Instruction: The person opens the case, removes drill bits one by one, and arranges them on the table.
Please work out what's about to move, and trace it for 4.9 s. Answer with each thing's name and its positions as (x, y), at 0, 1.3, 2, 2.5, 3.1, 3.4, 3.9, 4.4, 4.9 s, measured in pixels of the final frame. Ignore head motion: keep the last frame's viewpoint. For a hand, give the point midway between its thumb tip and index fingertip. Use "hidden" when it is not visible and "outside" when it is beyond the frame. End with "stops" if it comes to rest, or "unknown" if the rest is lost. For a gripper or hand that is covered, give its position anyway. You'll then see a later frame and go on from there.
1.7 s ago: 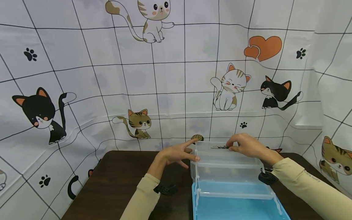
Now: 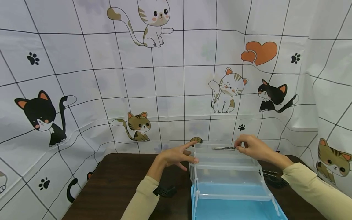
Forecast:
dark metal drill bit: (228, 148) (269, 173) stops
right hand: (233, 148) (272, 172) (271, 178) (271, 177) (264, 153) (246, 147) (227, 148) (229, 151) (230, 150)

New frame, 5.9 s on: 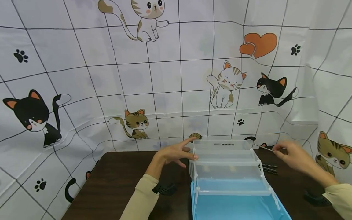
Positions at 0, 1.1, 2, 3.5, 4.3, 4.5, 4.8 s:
thin silver drill bit: (265, 148) (266, 171) (270, 174) stops
short thin drill bit: (226, 145) (226, 145) (226, 145) (224, 146) (265, 147) (269, 155) (269, 169)
right hand: (269, 152) (268, 172) (257, 146) (228, 146) (268, 148) (275, 157) (273, 172)

